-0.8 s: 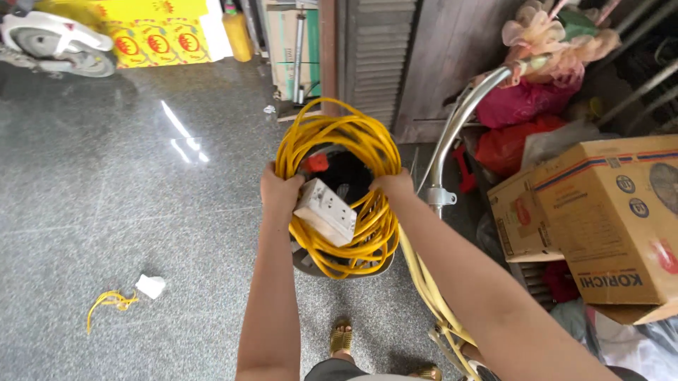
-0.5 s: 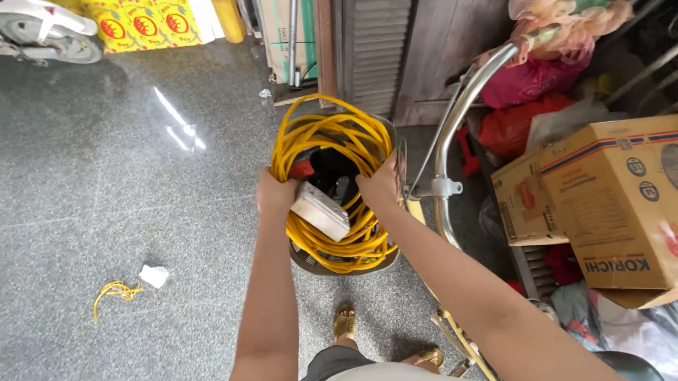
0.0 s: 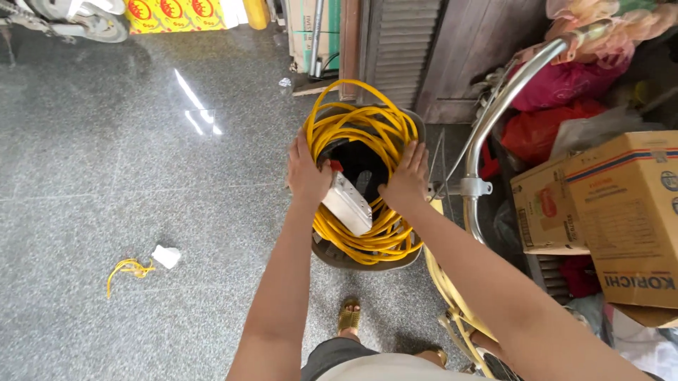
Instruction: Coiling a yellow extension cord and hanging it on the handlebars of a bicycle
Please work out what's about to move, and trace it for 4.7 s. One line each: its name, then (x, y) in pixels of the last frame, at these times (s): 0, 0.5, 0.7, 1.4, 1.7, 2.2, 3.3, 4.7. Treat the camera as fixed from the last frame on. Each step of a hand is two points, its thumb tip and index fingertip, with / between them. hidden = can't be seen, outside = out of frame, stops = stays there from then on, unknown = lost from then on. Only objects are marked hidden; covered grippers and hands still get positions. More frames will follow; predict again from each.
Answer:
coiled yellow extension cord with white socket box: (362, 178) (365, 183) (365, 183) (377, 202) stops
pale yellow bicycle with front basket: (441, 273) (441, 273) (441, 273) (441, 273) (441, 273) (460, 263) (502, 258) (491, 209)
left hand: (328, 163)/(298, 128) (327, 170)/(314, 137) (329, 168)/(306, 131) (363, 172)/(340, 141) (470, 188)/(452, 152) (489, 213)/(449, 181) (505, 301)/(472, 257) (454, 103)/(455, 73)
right hand: (382, 186)/(416, 144) (377, 189)/(402, 145) (379, 193)/(403, 147) (469, 196)/(481, 160) (512, 206)/(523, 173) (539, 144)/(557, 103) (599, 111)/(644, 103) (635, 128)/(662, 145)

